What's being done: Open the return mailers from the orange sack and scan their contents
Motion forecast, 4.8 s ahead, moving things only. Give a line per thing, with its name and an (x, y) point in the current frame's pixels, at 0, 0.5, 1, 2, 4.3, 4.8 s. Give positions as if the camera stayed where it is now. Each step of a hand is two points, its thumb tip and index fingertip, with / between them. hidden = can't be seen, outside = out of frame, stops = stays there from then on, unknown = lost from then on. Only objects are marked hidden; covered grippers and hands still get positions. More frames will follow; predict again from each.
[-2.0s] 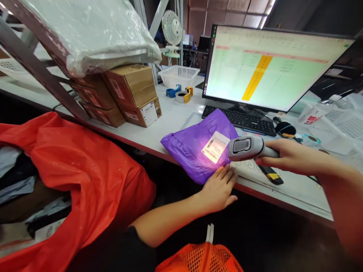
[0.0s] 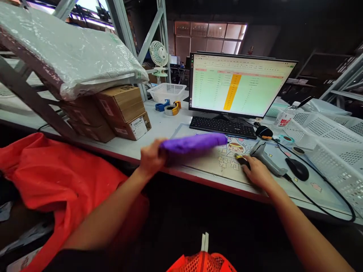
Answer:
purple plastic mailer: (193, 144) (190, 142) (179, 152) (183, 164) outside hidden
black and yellow utility knife: (245, 163) (234, 162) (241, 165) (253, 172) stops
cream and white product bag: hidden hidden hidden (175, 159) (204, 155) (211, 160)
left hand: (163, 146)/(168, 140) (157, 123)/(161, 122) (154, 143)/(150, 143) (151, 125)/(152, 125) (196, 142)/(193, 139) (197, 172)/(210, 157)
right hand: (245, 165)/(244, 157) (231, 164)/(221, 151) (240, 164)/(238, 158) (195, 193)/(196, 198) outside (264, 165)/(269, 157)

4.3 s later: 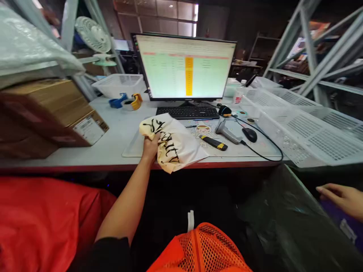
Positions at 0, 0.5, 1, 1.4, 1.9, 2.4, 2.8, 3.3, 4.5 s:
gray barcode scanner: (227, 133) (225, 131) (220, 126) (200, 150) (191, 153) (190, 145) (191, 162) (196, 173) (221, 125)
cream and white product bag: (172, 143) (179, 146) (174, 147) (168, 145) (169, 144) (168, 146) (175, 147) (177, 148) (171, 165)
left hand: (160, 132)/(158, 131) (167, 160)/(177, 143) (179, 159)/(178, 155) (181, 175)/(174, 148) (181, 169)/(174, 147) (162, 164)/(160, 176) (173, 161)/(178, 172) (171, 160)/(175, 171) (158, 179)/(159, 178)
right hand: (310, 180)/(315, 185) (225, 138)/(229, 131) (219, 133)/(223, 132) (204, 159)/(202, 155) (199, 159)/(202, 156) (196, 155)/(196, 152) (190, 175)/(188, 170) (196, 183)/(193, 179) (221, 131)/(224, 130)

